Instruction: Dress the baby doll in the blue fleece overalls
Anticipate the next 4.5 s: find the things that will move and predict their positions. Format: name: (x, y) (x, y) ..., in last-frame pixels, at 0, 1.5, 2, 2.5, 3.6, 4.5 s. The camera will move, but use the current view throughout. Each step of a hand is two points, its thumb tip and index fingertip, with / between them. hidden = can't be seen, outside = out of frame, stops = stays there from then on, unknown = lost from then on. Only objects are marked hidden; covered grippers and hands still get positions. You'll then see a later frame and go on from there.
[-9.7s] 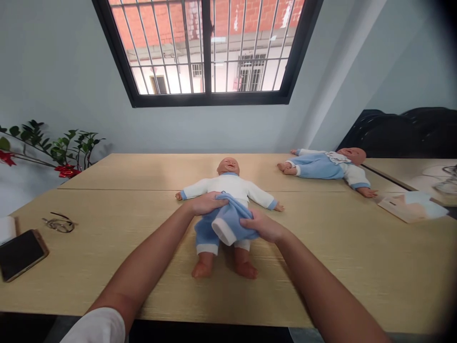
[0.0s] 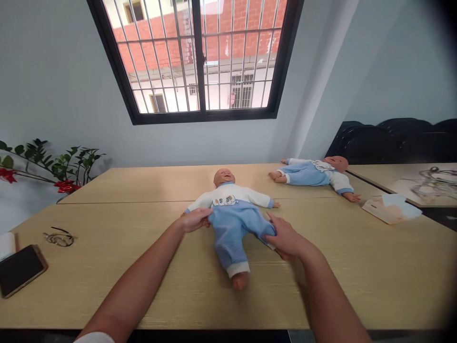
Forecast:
baby doll in white top: (228, 210) (235, 212) (229, 215) (222, 216) (219, 217) (216, 225)
blue fleece overalls: (234, 225) (244, 224) (236, 227) (221, 226) (215, 235) (209, 242)
left hand: (213, 209)/(213, 214) (221, 211)/(220, 201) (216, 223)/(218, 225) (197, 231)/(196, 222) unknown
right hand: (263, 230)/(263, 212) (265, 295)/(269, 280) (208, 294)/(203, 295) (246, 233)/(244, 222) (242, 228)/(241, 231) (236, 243)/(238, 247)

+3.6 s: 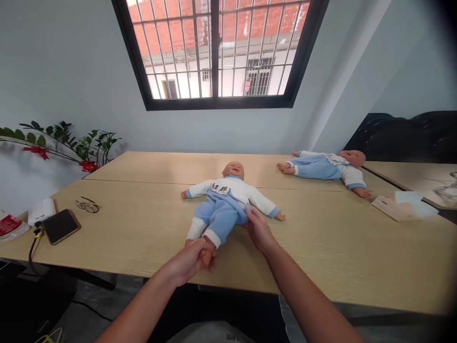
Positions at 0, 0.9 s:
right hand: (246, 209)/(244, 212) (239, 222)/(241, 225)

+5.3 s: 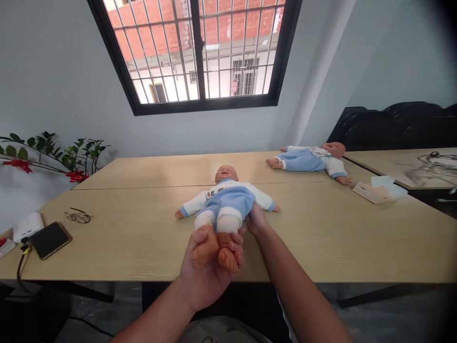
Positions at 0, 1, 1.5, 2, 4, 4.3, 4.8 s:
blue fleece overalls: (228, 205) (227, 203) (231, 211) (232, 216) (232, 207) (229, 208) (230, 211)
left hand: (208, 230)/(241, 229) (202, 231)/(236, 229) (224, 251)/(257, 251) (227, 261)/(251, 264) (214, 187)/(216, 185) (211, 182)/(213, 183) (208, 193)/(209, 189)
right hand: (243, 194)/(239, 200) (237, 205)/(238, 205) (227, 275)/(244, 249) (265, 199)/(260, 198) unknown

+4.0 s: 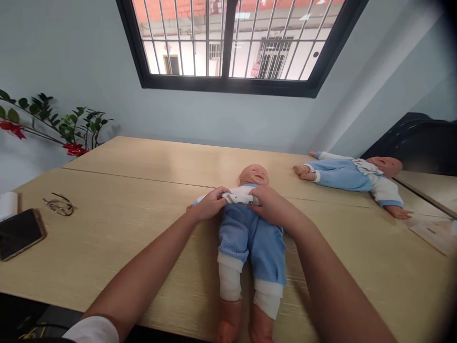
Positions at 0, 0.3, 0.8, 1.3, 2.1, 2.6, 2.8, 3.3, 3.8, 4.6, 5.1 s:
blue fleece overalls: (251, 232) (247, 233) (247, 237) (247, 241) (241, 234) (241, 233) (241, 231) (242, 231) (240, 230) (242, 233) (244, 235)
left hand: (230, 200)/(232, 196) (226, 192)/(228, 192) (219, 203)/(222, 199) (221, 203)/(220, 206) (219, 197)/(222, 195) (220, 200)/(222, 196) (221, 200)/(221, 198) (223, 199)/(222, 196) (218, 199)/(221, 195) (215, 203)/(212, 199) (212, 194)/(210, 192)

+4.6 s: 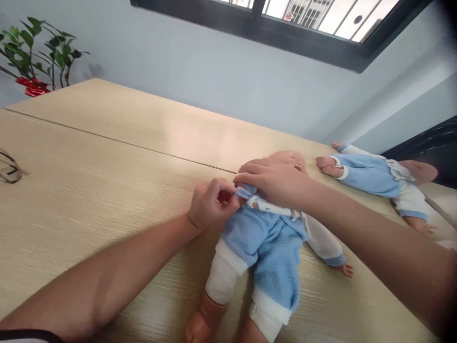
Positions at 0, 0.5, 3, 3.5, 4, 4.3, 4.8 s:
baby doll in white top: (271, 217) (270, 217) (268, 212) (267, 212) (268, 215) (268, 213) (283, 221)
blue fleece overalls: (267, 242) (266, 241) hidden (262, 229) (261, 233) (262, 231) (269, 240)
left hand: (234, 196)/(232, 191) (229, 182)/(226, 179) (208, 175)/(212, 169) (210, 180)/(214, 174) (216, 184)/(214, 185) (212, 187)/(212, 184) (290, 202)/(292, 198)

